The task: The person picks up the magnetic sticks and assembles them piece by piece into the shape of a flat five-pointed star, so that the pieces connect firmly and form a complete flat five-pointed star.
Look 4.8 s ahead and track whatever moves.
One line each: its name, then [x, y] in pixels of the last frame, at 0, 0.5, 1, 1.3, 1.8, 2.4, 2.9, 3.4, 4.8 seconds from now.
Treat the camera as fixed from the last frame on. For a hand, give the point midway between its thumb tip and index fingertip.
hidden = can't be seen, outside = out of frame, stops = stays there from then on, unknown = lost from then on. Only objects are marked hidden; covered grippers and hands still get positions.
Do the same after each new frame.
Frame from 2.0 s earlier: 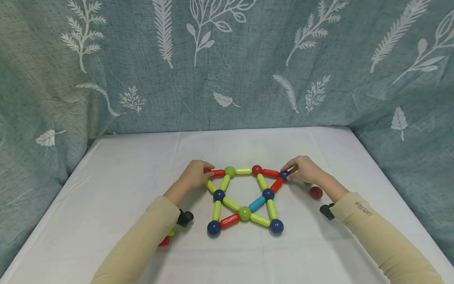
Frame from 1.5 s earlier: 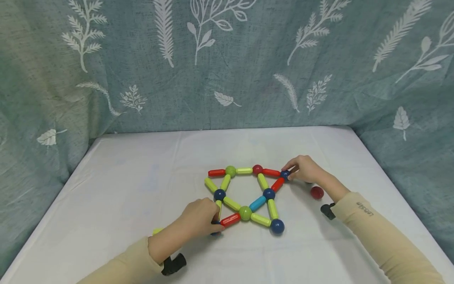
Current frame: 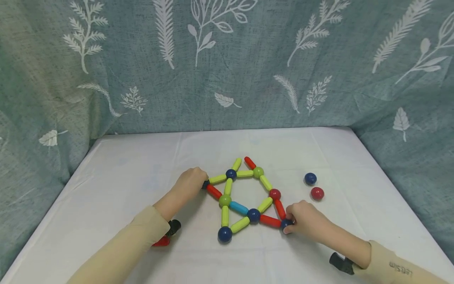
dark blue magnetic ball: [310, 179] [310, 179] [310, 179] [310, 179] [310, 178] [281, 152] [249, 152] [245, 157] [245, 158]
right hand: [276, 226] [269, 235] [287, 183] [296, 170] [296, 176] [270, 152] [240, 152] [236, 156] [272, 230]

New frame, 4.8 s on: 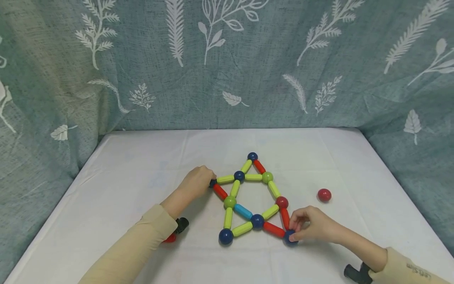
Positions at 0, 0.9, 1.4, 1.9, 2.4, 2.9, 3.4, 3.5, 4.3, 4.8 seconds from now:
dark blue magnetic ball: [253, 157] [212, 171] [207, 177] stops
lime green magnetic stick: hidden hidden [166, 228] [166, 228] [171, 230] [173, 220] [224, 159] [233, 158] [242, 163] [241, 163]
left hand: [203, 181] [203, 224] [210, 233] [203, 225] [160, 224] [164, 217] [211, 162] [220, 161] [229, 167] [211, 169]
right hand: [279, 231] [283, 186] [281, 177] stops

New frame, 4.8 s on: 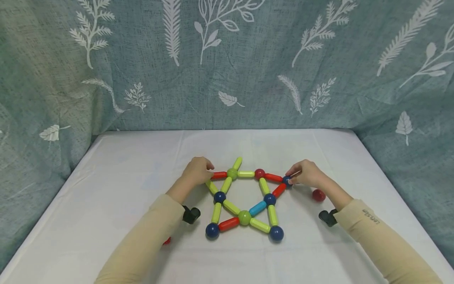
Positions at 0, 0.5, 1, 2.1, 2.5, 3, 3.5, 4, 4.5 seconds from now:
dark blue magnetic ball: [204, 176] [204, 175] [203, 176] [198, 192] [205, 214] [215, 227] stops
lime green magnetic stick: [238, 163] [238, 163] [238, 163] [224, 166] [212, 176] [211, 186] stops
red magnetic stick: [166, 241] [166, 241] [166, 241] [166, 241] [166, 241] [166, 241] [162, 240] [159, 239] [203, 177]
left hand: [207, 169] [199, 172] [199, 172] [192, 191] [198, 212] [209, 223] [174, 229] [152, 238] [193, 179]
right hand: [277, 178] [277, 177] [269, 204] [274, 208] [275, 184] [273, 175] stops

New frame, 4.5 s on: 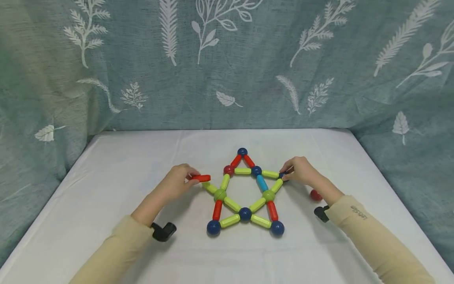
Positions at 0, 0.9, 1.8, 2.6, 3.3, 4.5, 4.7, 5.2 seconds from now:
magnetic stick and ball star frame: [244, 192] [244, 191] [244, 191] [244, 194] [248, 200] stops
dark blue magnetic ball: [214, 228] [214, 228] [213, 227] [198, 201] [205, 181] stops
lime green magnetic stick: [209, 187] [209, 187] [209, 187] [219, 171] [239, 166] stops
red magnetic stick: [201, 178] [216, 172] [216, 173] [233, 164] [254, 167] stops
red magnetic ball: [316, 195] [316, 195] [316, 195] [316, 195] [316, 195] [312, 181] [290, 163] [251, 155]
left hand: [191, 180] [205, 171] [206, 228] [190, 202] [197, 180] stops
right hand: [271, 175] [271, 175] [271, 175] [275, 205] [267, 237] [296, 179] [277, 162] [240, 154]

